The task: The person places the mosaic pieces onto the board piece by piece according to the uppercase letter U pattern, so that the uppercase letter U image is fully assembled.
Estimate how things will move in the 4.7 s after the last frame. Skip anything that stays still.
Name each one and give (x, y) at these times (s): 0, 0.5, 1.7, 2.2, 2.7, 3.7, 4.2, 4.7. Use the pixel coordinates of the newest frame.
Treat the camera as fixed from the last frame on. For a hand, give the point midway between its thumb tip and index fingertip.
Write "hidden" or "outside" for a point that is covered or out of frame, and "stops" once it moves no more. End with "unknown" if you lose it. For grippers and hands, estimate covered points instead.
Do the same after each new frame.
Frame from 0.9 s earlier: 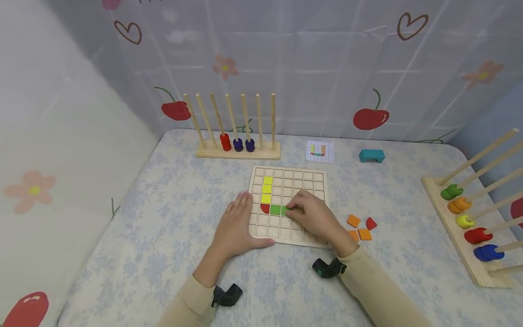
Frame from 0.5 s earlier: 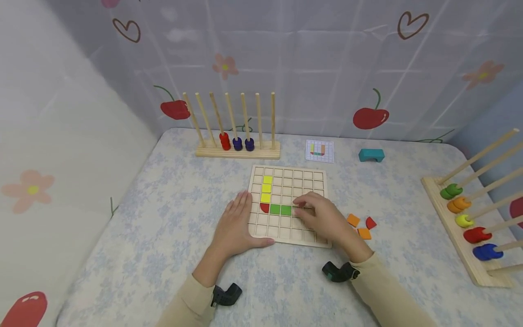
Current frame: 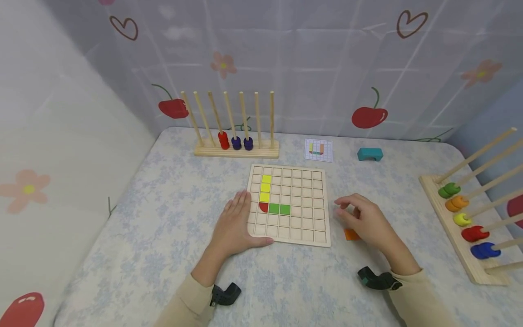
red quarter-circle tile: (369, 222) (369, 222) (370, 222) (375, 217) (359, 211) (307, 207) (298, 205) (296, 207)
right hand: (337, 208) (366, 214) (370, 223) (371, 218) (353, 212) (305, 211) (296, 209) (293, 211)

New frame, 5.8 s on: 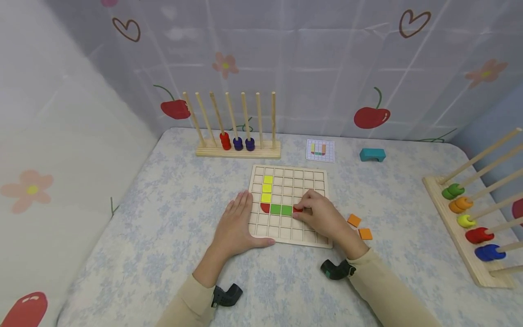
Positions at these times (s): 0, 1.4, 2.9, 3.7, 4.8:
orange square tile: (354, 220) (353, 220) (335, 208) (299, 200) (298, 201)
right hand: (295, 213) (356, 220) (336, 210) (299, 200) (304, 200)

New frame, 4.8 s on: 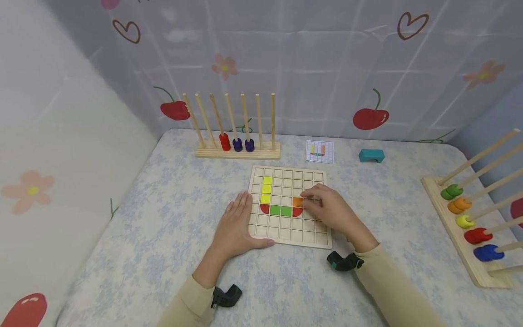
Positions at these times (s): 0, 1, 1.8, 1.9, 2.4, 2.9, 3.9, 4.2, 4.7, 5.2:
orange square tile: hidden (352, 236) (351, 232) (350, 228) (343, 208) (314, 195) (298, 192) stops
right hand: (303, 201) (352, 229) (350, 234) (350, 231) (343, 208) (314, 194) (298, 190) (297, 193) (308, 196) (342, 217)

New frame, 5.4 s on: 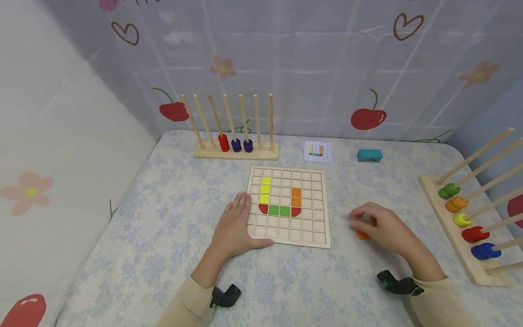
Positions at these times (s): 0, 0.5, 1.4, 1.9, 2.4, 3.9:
orange square tile: (362, 235) (361, 233) (359, 223) (344, 200) (310, 187) (296, 183)
right hand: (352, 221) (363, 229) (362, 224) (346, 201) (312, 185) (298, 185)

